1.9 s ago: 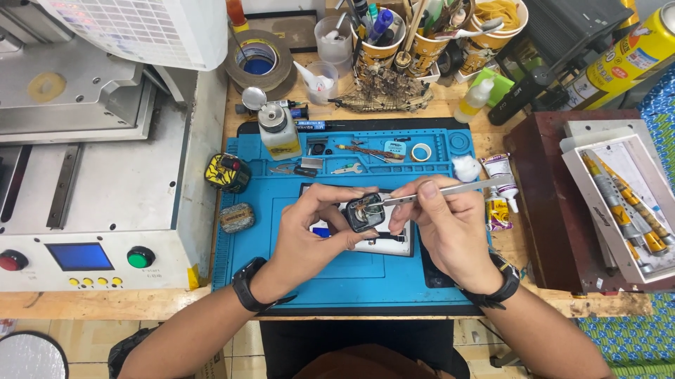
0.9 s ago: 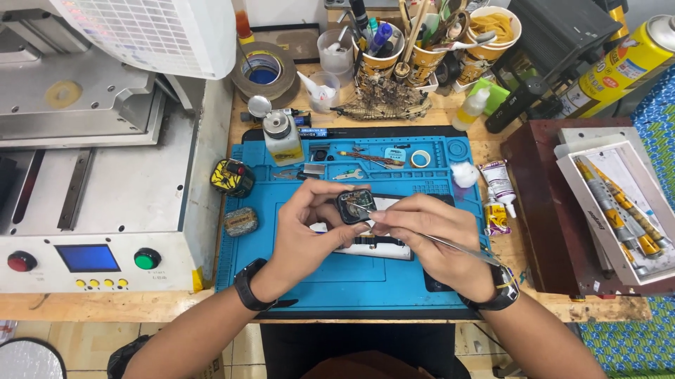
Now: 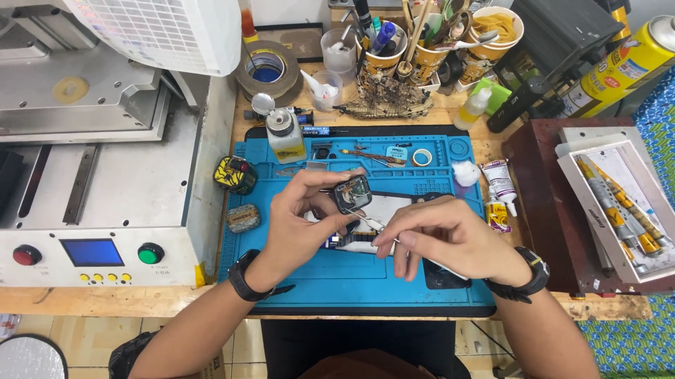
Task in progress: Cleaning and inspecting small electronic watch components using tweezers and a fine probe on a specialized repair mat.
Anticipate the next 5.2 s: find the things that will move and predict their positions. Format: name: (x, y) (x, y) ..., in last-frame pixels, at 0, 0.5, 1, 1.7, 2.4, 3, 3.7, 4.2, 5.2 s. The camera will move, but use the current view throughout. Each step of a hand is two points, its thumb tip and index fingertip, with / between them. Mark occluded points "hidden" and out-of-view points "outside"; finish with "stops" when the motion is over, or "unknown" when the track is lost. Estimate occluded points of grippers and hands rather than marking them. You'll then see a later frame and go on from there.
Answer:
silver metal tweezers: (406, 242) (369, 198) (367, 199) (368, 195) (367, 195) (364, 196) (365, 197) (356, 192) (370, 191)
left hand: (362, 214)/(349, 178) (358, 210)/(345, 173) (360, 210)/(349, 173) (360, 212)/(350, 176) (363, 212)/(353, 176) (362, 211)/(353, 176) (360, 213)/(354, 177) (350, 204)/(340, 168) (361, 205)/(353, 171)
right hand: (402, 239)/(374, 242) (402, 206)/(373, 193) (401, 205)/(370, 194) (401, 205)/(369, 192) (399, 205)/(369, 194) (399, 208)/(371, 197) (393, 208)/(373, 201) (384, 202)/(365, 195) (397, 198)/(377, 189)

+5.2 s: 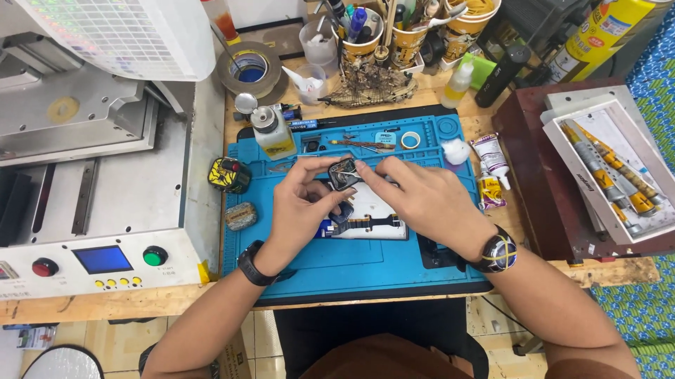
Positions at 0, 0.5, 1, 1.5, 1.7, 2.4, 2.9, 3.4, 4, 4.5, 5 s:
left hand: (350, 189)/(339, 157) (349, 190)/(338, 158) (349, 192)/(341, 157) (348, 190)/(344, 154) (346, 190)/(344, 155) (343, 192)/(344, 156) (341, 190)/(345, 155) (339, 190)/(343, 156) (338, 195)/(343, 162) stops

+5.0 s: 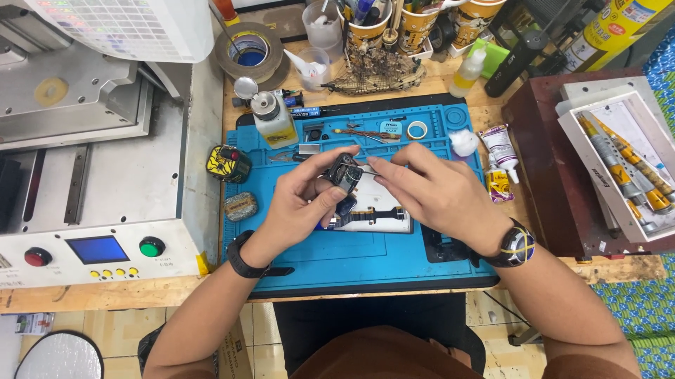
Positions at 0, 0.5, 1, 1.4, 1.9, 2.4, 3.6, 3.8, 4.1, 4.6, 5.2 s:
silver metal tweezers: (369, 169) (367, 170) (367, 172) (372, 177) (374, 174) (387, 169) (372, 164) (372, 160) (372, 160) (370, 160) (372, 165)

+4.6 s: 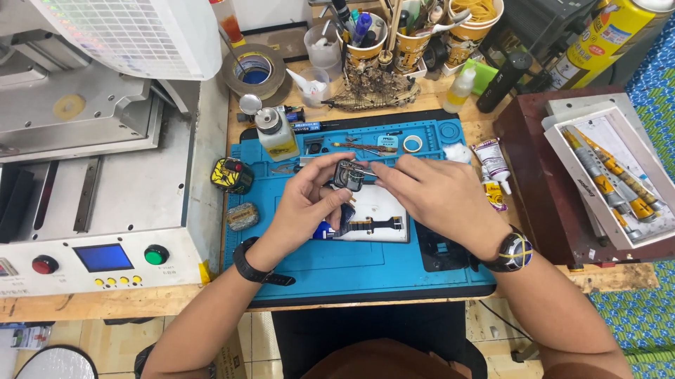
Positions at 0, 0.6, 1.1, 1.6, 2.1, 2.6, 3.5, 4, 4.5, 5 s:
silver metal tweezers: (369, 172) (371, 176) (380, 180) (370, 170) (367, 168) (372, 175) (366, 172) (365, 175) (361, 180) (358, 188)
left hand: (348, 192)/(350, 154) (348, 193)/(350, 156) (349, 193)/(352, 155) (349, 188)/(350, 154) (346, 183)/(346, 150) (347, 187)/(346, 152) (343, 187)/(347, 147) (341, 183)/(349, 152) (322, 164)/(344, 149) (333, 174)/(339, 150)
right hand: (384, 180)/(374, 171) (386, 181)/(377, 173) (381, 186)/(376, 169) (382, 173)/(379, 170) (378, 173)/(374, 170) (373, 179)/(367, 168) (371, 178)/(364, 173) (373, 181)/(364, 179) (369, 181)/(361, 179) (364, 189)/(359, 187)

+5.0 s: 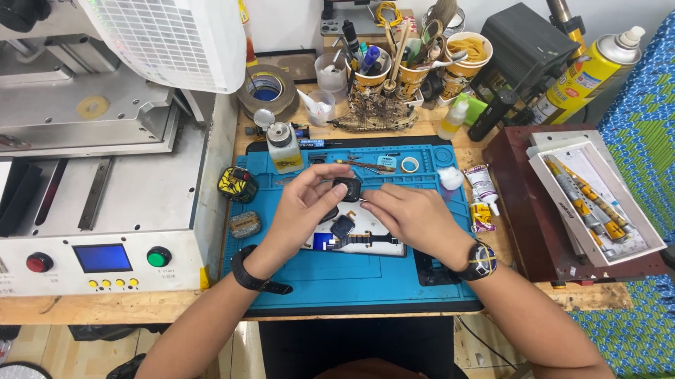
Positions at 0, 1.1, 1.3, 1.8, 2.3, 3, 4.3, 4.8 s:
silver metal tweezers: (363, 200) (365, 193) (365, 189) (369, 185) (369, 186) (368, 191) (365, 195) (371, 186)
left hand: (342, 185)/(347, 164) (349, 195)/(347, 170) (350, 196)/(346, 162) (352, 199)/(351, 165) (351, 197)/(352, 165) (342, 185)/(353, 172) (343, 192)/(349, 187) (342, 190)/(343, 163)
right hand: (369, 201)/(363, 200) (372, 196)/(367, 191) (374, 193)/(369, 188) (377, 190)/(370, 183) (377, 191)/(371, 183) (372, 197)/(363, 186) (372, 200)/(364, 194) (376, 192)/(368, 183)

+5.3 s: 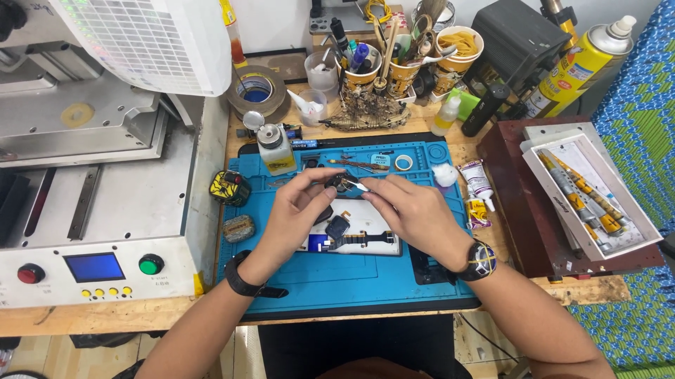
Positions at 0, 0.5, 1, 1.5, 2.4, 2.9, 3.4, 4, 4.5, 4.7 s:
silver metal tweezers: (361, 186) (361, 187) (355, 195) (355, 198) (355, 198) (353, 191) (356, 185) (359, 189) (371, 196) (366, 189)
left hand: (333, 189)/(341, 167) (332, 191)/(341, 167) (333, 188)/(339, 167) (328, 191)/(338, 159) (345, 203)/(341, 167) (336, 194)/(340, 189) (338, 196)/(335, 166) (340, 200)/(339, 173) stops

